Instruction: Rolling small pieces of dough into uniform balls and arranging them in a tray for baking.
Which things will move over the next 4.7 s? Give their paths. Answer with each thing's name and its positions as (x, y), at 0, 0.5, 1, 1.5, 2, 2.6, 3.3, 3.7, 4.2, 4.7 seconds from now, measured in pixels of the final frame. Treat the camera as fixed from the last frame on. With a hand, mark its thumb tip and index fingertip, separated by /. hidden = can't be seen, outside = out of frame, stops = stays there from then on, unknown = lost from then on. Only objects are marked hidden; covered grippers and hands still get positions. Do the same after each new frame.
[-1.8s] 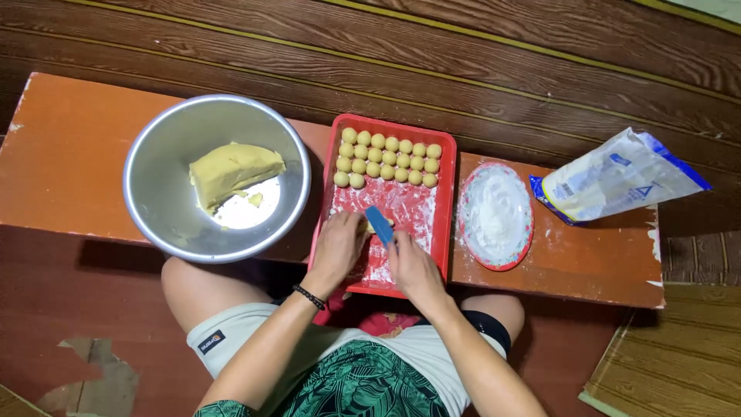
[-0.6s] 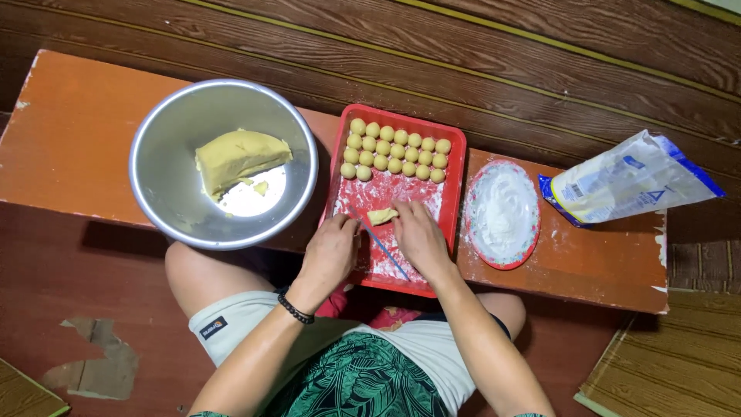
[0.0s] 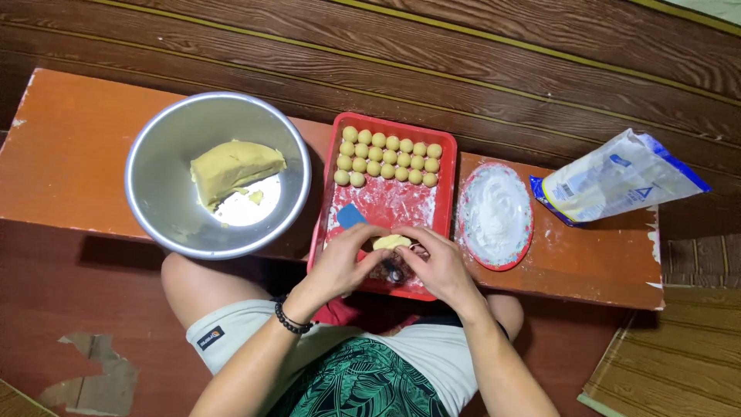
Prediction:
small yellow dough piece: (391, 242) (386, 243) (362, 241) (381, 251) (394, 255) (386, 257) (388, 256) (394, 254) (392, 257) (395, 251)
left hand: (388, 254)/(391, 234) (375, 245)/(380, 242) (371, 248)/(373, 236) (388, 262)/(382, 254) (390, 266)/(387, 224) (388, 260)/(381, 252) (396, 259)/(397, 260) (397, 273)/(399, 249) (391, 259)/(391, 252) (383, 255)/(388, 243)
right hand: (396, 251)/(392, 232) (401, 247)/(397, 236) (381, 256)/(376, 231) (389, 254)/(389, 242) (409, 236)/(398, 234) (398, 261)/(393, 246) (394, 266)/(392, 248) (399, 261)/(398, 246) (399, 264)/(396, 246) (410, 254)/(405, 239)

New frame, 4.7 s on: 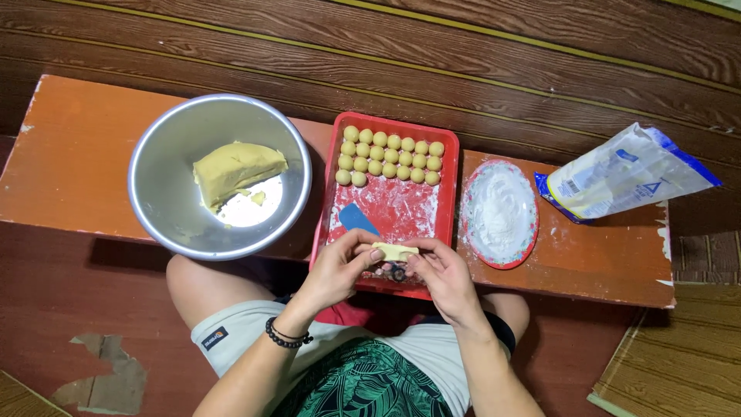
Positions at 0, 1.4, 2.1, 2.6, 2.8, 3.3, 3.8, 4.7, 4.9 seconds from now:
small yellow dough piece: (395, 251) (394, 260) (395, 250) (387, 253) (386, 265) (395, 255) (392, 254) (389, 261) (392, 262)
left hand: (383, 255)/(388, 243) (393, 260)/(392, 253) (408, 264)/(403, 238) (398, 262)/(393, 250) (392, 279)/(387, 258) (392, 259)/(393, 236) (393, 263)/(394, 246) (392, 265)/(396, 254) (388, 266)/(394, 253)
right hand: (410, 254)/(405, 239) (406, 261)/(401, 248) (400, 255)/(411, 226) (391, 265)/(392, 240) (389, 271)/(389, 254) (409, 258)/(409, 244) (405, 263)/(401, 249) (403, 268)/(399, 251) (411, 264)/(405, 250)

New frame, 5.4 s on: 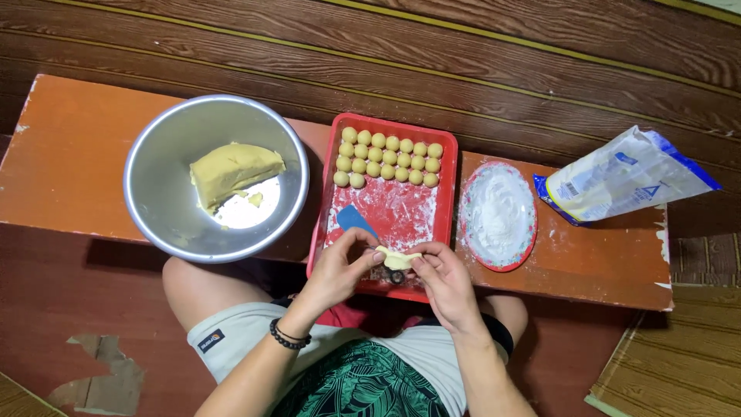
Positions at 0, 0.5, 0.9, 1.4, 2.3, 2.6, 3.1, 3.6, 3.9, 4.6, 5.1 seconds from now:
small yellow dough piece: (397, 258) (390, 260) (389, 263) (398, 268) (399, 262) (388, 265) (394, 266) (389, 270) (380, 275) (380, 277) (394, 272)
left hand: (383, 257)/(379, 242) (400, 270)/(399, 248) (391, 273)/(385, 259) (388, 262)/(386, 245) (406, 272)/(403, 261) (393, 273)/(398, 260) (393, 274)/(396, 256) (395, 279)/(392, 244) (379, 278)/(382, 272) (384, 290)/(382, 272) (396, 274)/(399, 268)
right hand: (416, 259)/(412, 247) (397, 264)/(400, 237) (399, 271)/(400, 254) (409, 272)/(401, 257) (399, 272)/(400, 249) (400, 268)/(397, 251) (400, 272)/(399, 255) (396, 276)/(394, 258) (379, 289)/(381, 260) (392, 284)/(385, 275) (402, 281)/(397, 261)

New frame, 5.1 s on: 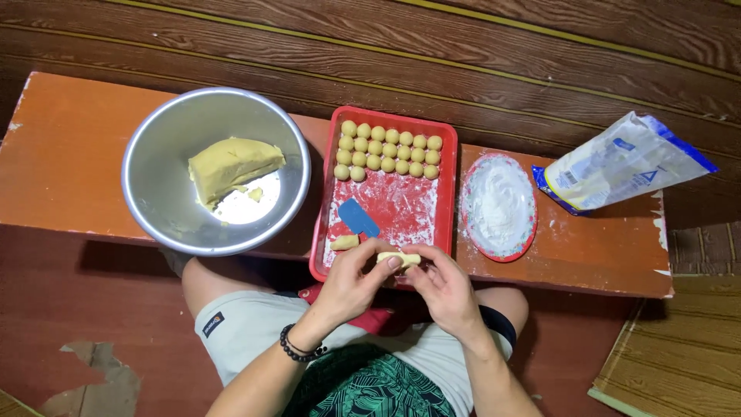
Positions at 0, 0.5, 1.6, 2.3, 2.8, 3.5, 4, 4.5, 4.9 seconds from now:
small yellow dough piece: (398, 259) (407, 259) (391, 254) (379, 258) (359, 271) hidden hidden hidden hidden
left hand: (401, 260)/(404, 255) (403, 272)/(411, 269) (393, 261)/(395, 245) (380, 257)/(386, 242) (354, 235)/(360, 265) (352, 280)/(405, 245) (381, 279)/(433, 279) (357, 280)/(411, 272) (366, 278)/(415, 268)
right hand: (407, 269)/(401, 249) (425, 254)/(418, 240) (398, 262)/(394, 244) (392, 271)/(392, 250) (381, 293)/(376, 282) (341, 392)/(322, 315) (321, 402)/(297, 340) outside/(309, 361) (337, 401)/(319, 330)

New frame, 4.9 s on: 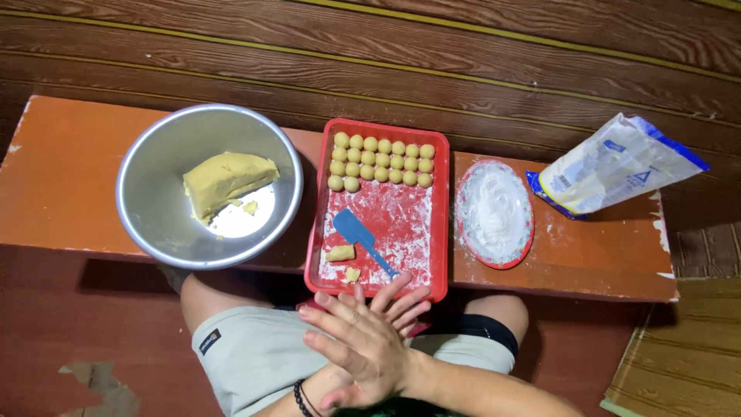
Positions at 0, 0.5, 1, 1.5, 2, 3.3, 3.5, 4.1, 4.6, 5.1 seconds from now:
left hand: (357, 288)/(407, 276) (355, 318)/(377, 286) (354, 291)/(397, 271) (356, 292)/(403, 273) (336, 283)/(395, 268) (332, 329)/(341, 263) (317, 271)/(365, 241) (325, 348)/(352, 269) (338, 277)/(382, 246) (327, 282)/(381, 253)
right hand: (325, 413)/(306, 339) (336, 400)/(308, 340) (330, 386)/(318, 312) (325, 384)/(310, 305) (336, 411)/(322, 329) (326, 361)/(318, 282) (316, 408)/(311, 315) (321, 382)/(318, 295) (311, 397)/(317, 308) (334, 391)/(316, 312)

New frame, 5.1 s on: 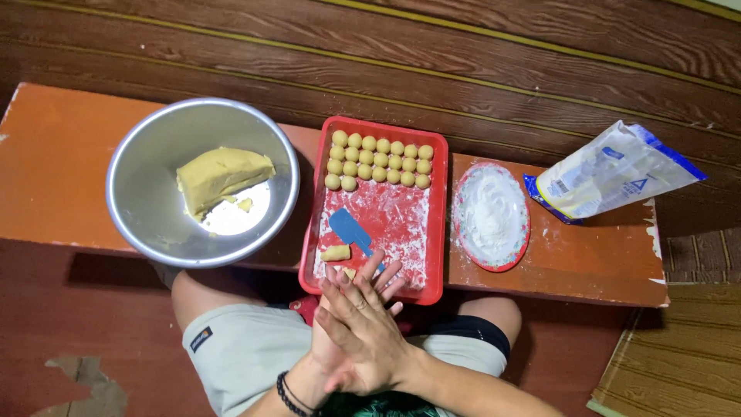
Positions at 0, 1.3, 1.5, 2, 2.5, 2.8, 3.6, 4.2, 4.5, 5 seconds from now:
left hand: (327, 283)/(381, 255) (338, 307)/(352, 252) (339, 296)/(360, 238) (338, 337)/(331, 265) (339, 292)/(367, 237) (347, 265)/(371, 237) (329, 288)/(354, 248) (337, 299)/(373, 255) (317, 300)/(354, 248) (327, 316)/(336, 244)
right hand: (332, 395)/(315, 314) (330, 381)/(317, 305) (332, 371)/(328, 289) (330, 376)/(322, 300) (330, 356)/(328, 276) (343, 327)/(340, 249) (327, 359)/(319, 284) (338, 343)/(331, 270) (322, 370)/(317, 289) (331, 331)/(328, 250)

